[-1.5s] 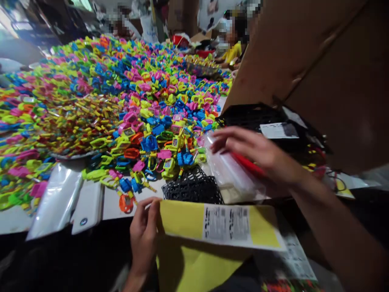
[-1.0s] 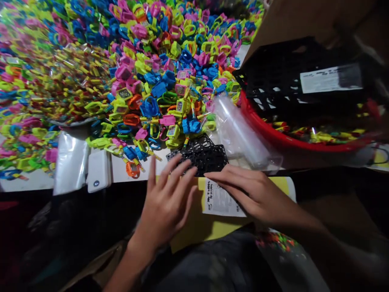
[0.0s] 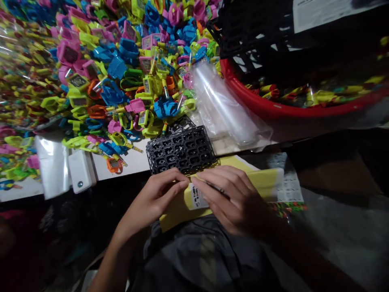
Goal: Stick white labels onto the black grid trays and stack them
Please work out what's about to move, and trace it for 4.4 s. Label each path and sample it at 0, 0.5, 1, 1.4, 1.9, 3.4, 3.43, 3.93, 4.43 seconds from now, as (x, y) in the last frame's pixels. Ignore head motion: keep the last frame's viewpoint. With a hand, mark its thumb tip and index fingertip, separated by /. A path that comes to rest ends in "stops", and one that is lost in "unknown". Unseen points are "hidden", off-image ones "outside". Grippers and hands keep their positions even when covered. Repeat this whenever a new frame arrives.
yellow label backing sheet: (210, 191) (213, 186) (199, 195) stops
white printed label: (199, 195) (199, 204) (220, 157) (196, 155) (195, 159) stops
left hand: (188, 182)/(191, 193) (188, 185)/(189, 195) (177, 189)/(188, 184) (169, 195)/(180, 189) (169, 192)/(182, 186) (171, 194)/(183, 187) (171, 194)/(183, 187) (169, 197)/(183, 189) (169, 197)/(183, 197)
right hand: (211, 194)/(192, 181) (218, 222)/(197, 214) (216, 167)/(216, 153) (189, 161)/(204, 147) (189, 165)/(202, 152) (202, 153)/(204, 147) (203, 152)/(206, 146) (205, 143)/(205, 150) (201, 153)/(206, 149)

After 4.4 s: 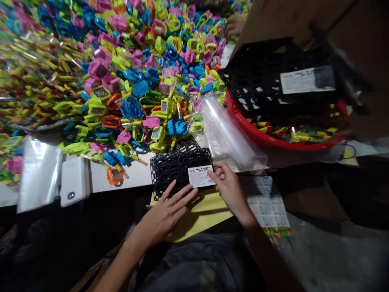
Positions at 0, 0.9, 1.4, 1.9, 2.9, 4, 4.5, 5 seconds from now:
yellow label backing sheet: (198, 213) (198, 213) (198, 213) (206, 202) (201, 219) (194, 211) (189, 208) (189, 208)
black grid tray: (181, 172) (259, 84) (281, 51) (273, 86) stops
white printed label: (201, 176) (267, 99) (285, 90) (302, 82) stops
white printed label: hidden (249, 218) (236, 216) (224, 215) (224, 229) hidden (202, 177) (199, 178)
right hand: (208, 171)/(210, 167) (328, 98)/(307, 94) outside (228, 113)/(211, 109) (225, 212)/(204, 204) unknown

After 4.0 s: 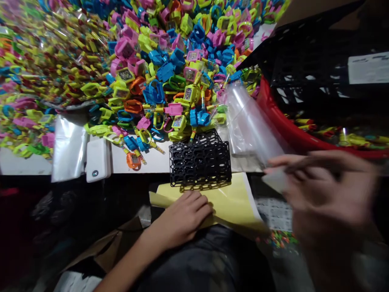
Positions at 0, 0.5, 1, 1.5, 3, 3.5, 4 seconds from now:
left hand: (203, 215)/(211, 212) (200, 194)/(204, 193) (198, 193)/(205, 193) (194, 195)/(203, 195) (188, 196)/(201, 193) (189, 197)/(205, 186) (184, 184)/(191, 187)

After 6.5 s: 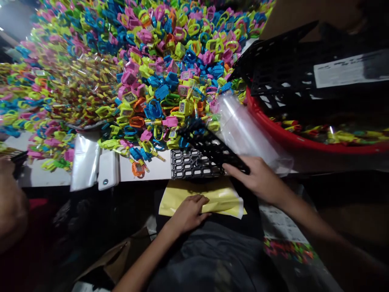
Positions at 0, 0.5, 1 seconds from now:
yellow label backing sheet: (202, 200) (199, 215) hidden
black grid tray: (213, 148) (196, 169) (201, 160)
left hand: (210, 216)/(210, 201) (192, 225)/(197, 228) unknown
right hand: (225, 166)/(216, 162) (213, 185)/(204, 164) (207, 177)/(197, 166)

